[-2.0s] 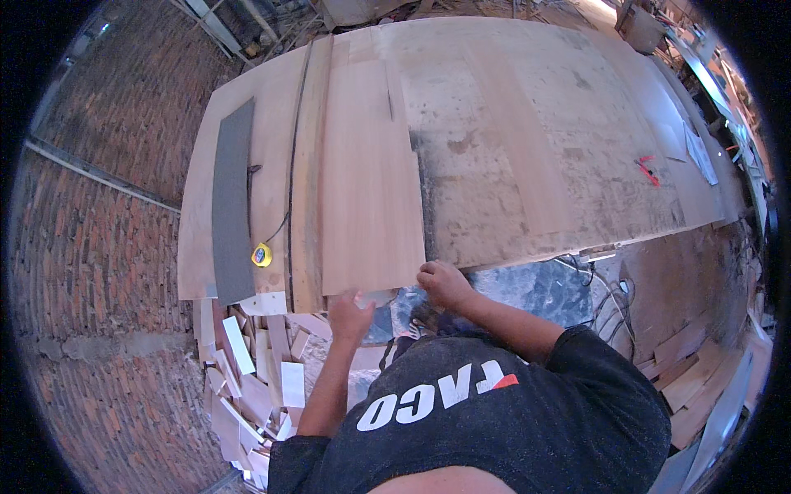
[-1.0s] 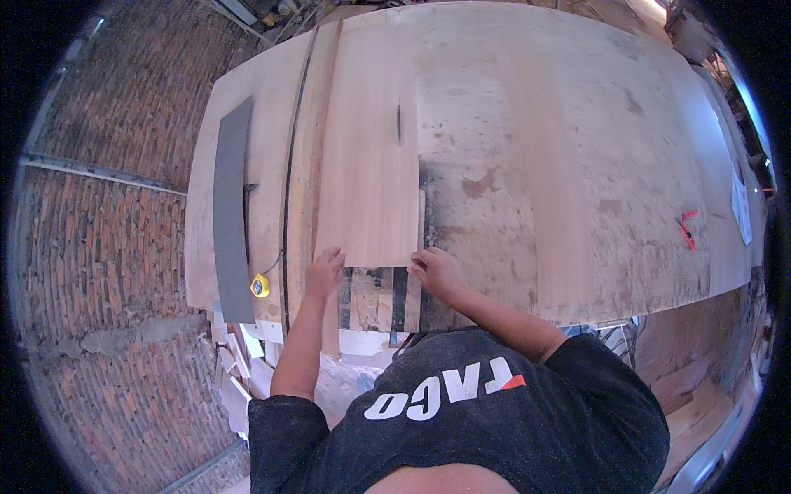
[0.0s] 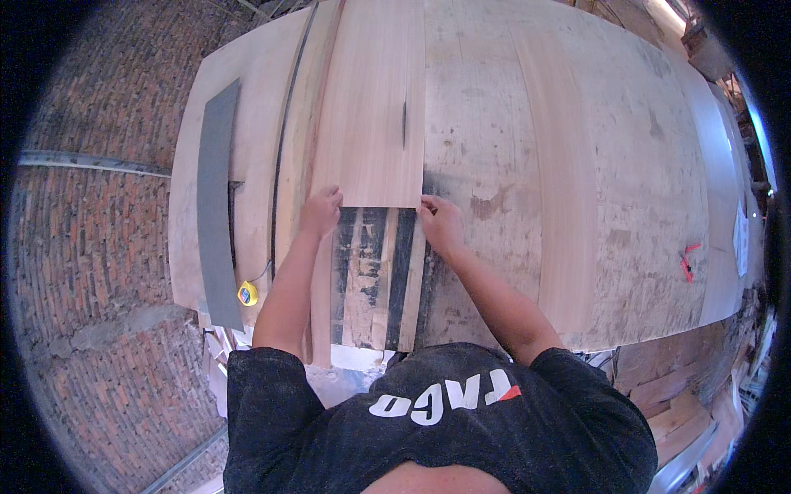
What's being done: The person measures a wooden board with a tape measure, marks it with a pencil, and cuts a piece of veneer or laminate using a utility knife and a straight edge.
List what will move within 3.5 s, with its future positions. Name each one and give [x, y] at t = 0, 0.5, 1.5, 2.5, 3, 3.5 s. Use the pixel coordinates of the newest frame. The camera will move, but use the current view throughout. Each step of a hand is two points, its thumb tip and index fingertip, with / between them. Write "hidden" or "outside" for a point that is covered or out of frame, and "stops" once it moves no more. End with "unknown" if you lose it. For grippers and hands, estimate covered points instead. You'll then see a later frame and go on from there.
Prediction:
wide wood-grain laminate sheet with grey back: [370, 89] [370, 67] [375, 46] [232, 36] [200, 247] [204, 241]
narrow wood-grain laminate strip: [415, 89] [415, 68] [416, 48] [579, 149] [572, 197] hidden
left hand: [334, 204]/[340, 196] [336, 175]/[340, 169] [338, 149]/[342, 140] [147, 131]/[148, 139] [187, 299]/[196, 294] [232, 322]/[238, 320]
right hand: [421, 208]/[422, 198] [423, 173]/[426, 166] [424, 144]/[427, 138] [605, 264]/[605, 268] [594, 315]/[591, 317] [552, 355]/[554, 349]

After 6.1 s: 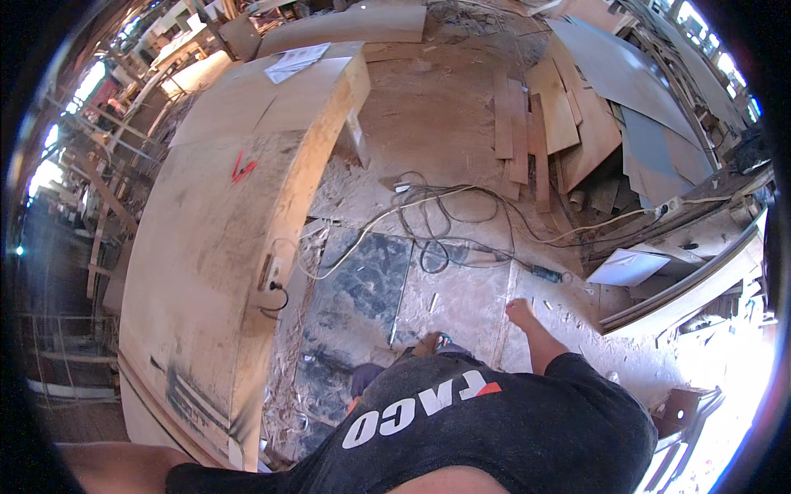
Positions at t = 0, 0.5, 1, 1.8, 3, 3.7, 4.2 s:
right hand: [509, 310]/[508, 310] [502, 291]/[502, 289] [524, 255]/[524, 257] [481, 10]/[497, 1] outside outside outside

